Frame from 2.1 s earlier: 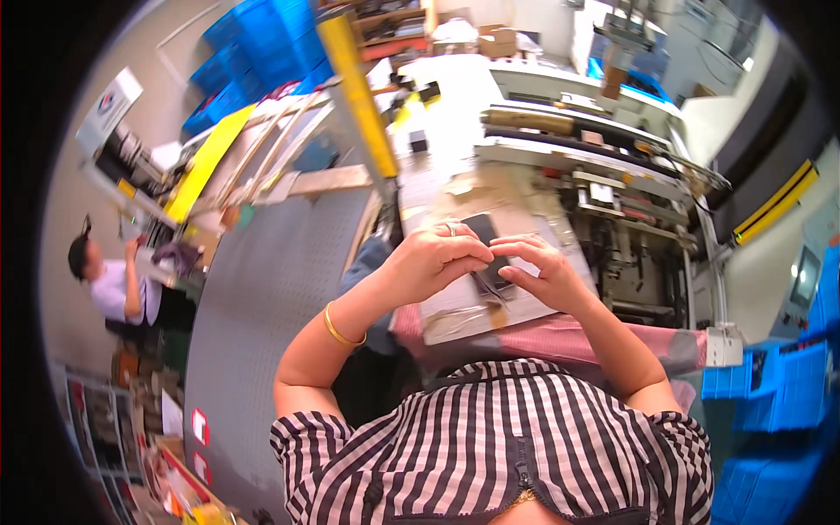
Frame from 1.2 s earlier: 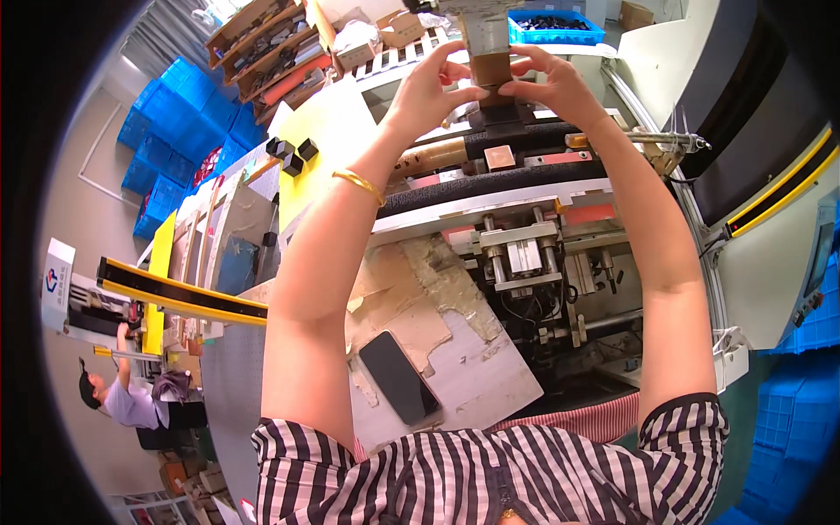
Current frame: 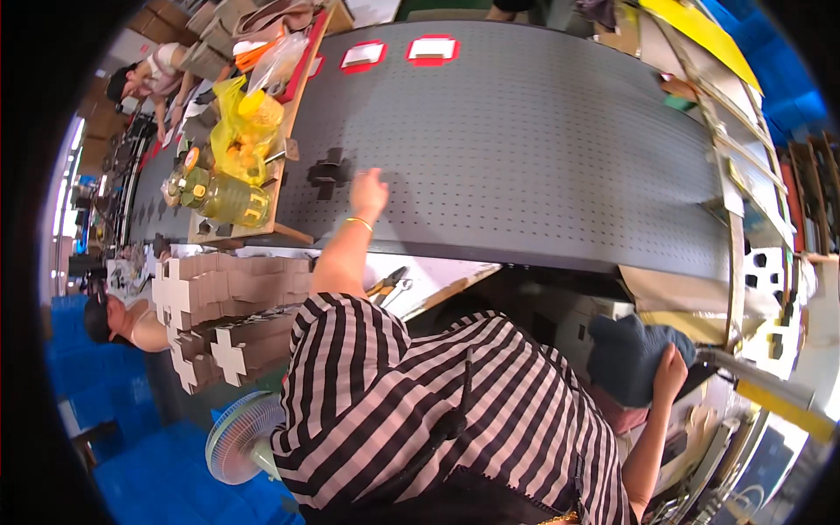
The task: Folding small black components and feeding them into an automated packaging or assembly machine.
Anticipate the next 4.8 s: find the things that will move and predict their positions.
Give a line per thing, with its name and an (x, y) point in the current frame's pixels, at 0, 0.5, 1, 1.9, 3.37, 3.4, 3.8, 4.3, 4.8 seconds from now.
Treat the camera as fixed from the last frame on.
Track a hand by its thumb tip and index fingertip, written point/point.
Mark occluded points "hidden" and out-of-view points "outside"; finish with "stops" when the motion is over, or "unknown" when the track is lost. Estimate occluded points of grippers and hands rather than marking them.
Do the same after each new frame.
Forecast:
black cross-shaped box blank: (329, 173) (377, 164) (672, 467) (715, 517) hidden hidden hidden hidden hidden
black cross-shaped box blank: hidden hidden (386, 423) hidden (335, 178) (336, 178) (491, 168) (661, 493) (683, 520)
left hand: (387, 186)/(381, 172) (378, 167)/(378, 167) (666, 436)/(673, 431) (722, 504)/(738, 499) (332, 182)/(329, 176) (333, 183)/(330, 177) (498, 167)/(496, 169) (664, 495)/(668, 493) (683, 507)/(693, 510)
right hand: (672, 344)/(666, 352) (666, 360)/(666, 366) (652, 469)/(673, 460) (715, 515)/(723, 510) (662, 349)/(664, 361) (662, 351)/(664, 362) (649, 355)/(656, 350) (653, 492)/(672, 483) (676, 518)/(693, 518)

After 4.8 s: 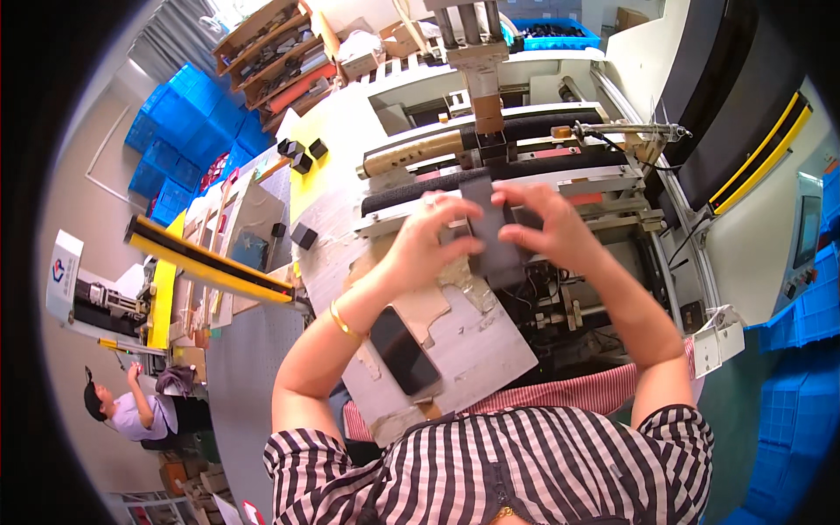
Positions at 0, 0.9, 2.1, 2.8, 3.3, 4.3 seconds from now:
black cross-shaped box blank: hidden outside outside outside (249, 478) (491, 160)
left hand: (472, 244)/(473, 214) (332, 293)/(320, 316) (327, 524)/(326, 524) outside (277, 452)/(281, 450) (472, 155)/(466, 123)
right hand: (503, 234)/(498, 187) (446, 355)/(437, 355) (311, 429)/(311, 426) (312, 374)/(327, 372) (339, 402)/(321, 392) (506, 149)/(503, 123)

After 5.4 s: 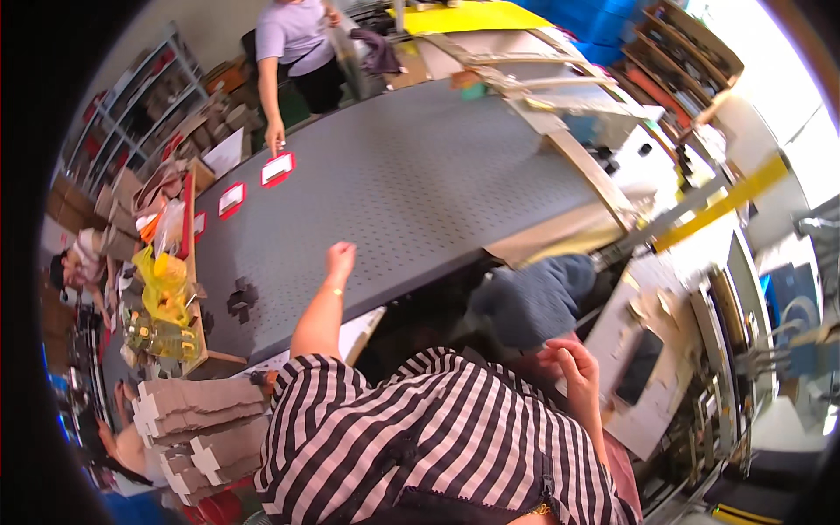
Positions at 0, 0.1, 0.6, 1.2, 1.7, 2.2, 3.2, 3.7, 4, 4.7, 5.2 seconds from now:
black cross-shaped box blank: (241, 301) (241, 301) (266, 272) (595, 344) (710, 461) (762, 380) hidden hidden hidden hidden hidden
black cross-shaped box blank: hidden hidden (238, 299) (238, 299) (238, 299) (238, 299) (238, 299) (272, 285) (313, 255) (670, 450) (740, 409)
left hand: (382, 245)/(381, 247) (325, 270)/(322, 267) (276, 298)/(274, 293) (575, 328)/(579, 319) (675, 430)/(689, 424) (771, 371)/(784, 351) (397, 231)/(397, 234) (271, 305)/(265, 294) (317, 262)/(319, 262) (657, 430)/(663, 418) (732, 392)/(746, 386)
right hand: (567, 352)/(558, 344) (527, 327)/(519, 318) (437, 294)/(435, 285) (607, 362)/(618, 340) (682, 446)/(700, 431) (773, 387)/(779, 377) (555, 350)/(546, 342) (443, 296)/(439, 284) (463, 313)/(459, 301) (656, 449)/(665, 430) (736, 414)/(752, 403)

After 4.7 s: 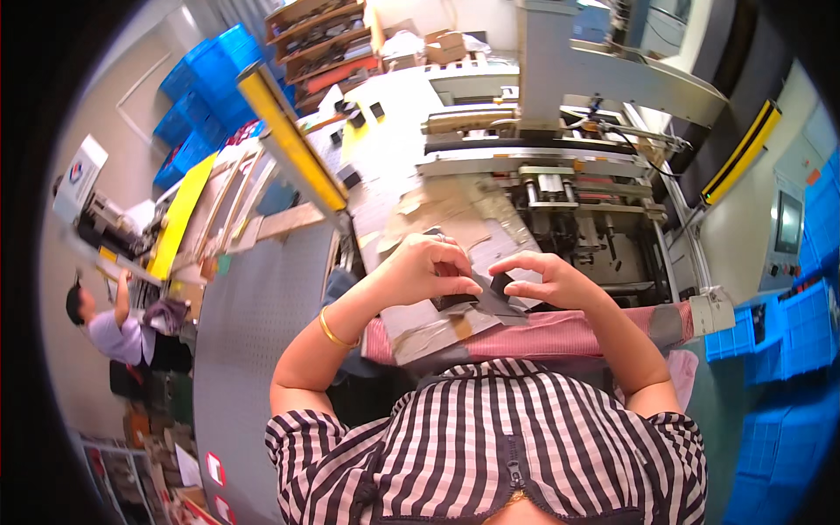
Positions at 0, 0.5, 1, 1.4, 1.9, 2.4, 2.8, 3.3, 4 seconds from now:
black cross-shaped box blank: (483, 294) (541, 154) (547, 97) hidden hidden hidden hidden hidden hidden
black cross-shaped box blank: outside outside outside outside outside outside (273, 515) (276, 505) (340, 322)
left hand: (471, 292)/(463, 279) (522, 159)/(525, 136) (540, 89)/(526, 52) (372, 235)/(375, 230) (299, 505)/(292, 508) (296, 502)/(298, 503) (298, 498)/(293, 498) (302, 509)/(299, 508) (393, 296)/(386, 287)
right hand: (506, 293)/(494, 273) (552, 158)/(553, 130) (575, 69)/(575, 59) (461, 317)/(452, 319) (310, 401)/(307, 398) (310, 415)/(305, 409) (347, 399)/(343, 394) (312, 416)/(308, 410) (431, 292)/(418, 269)

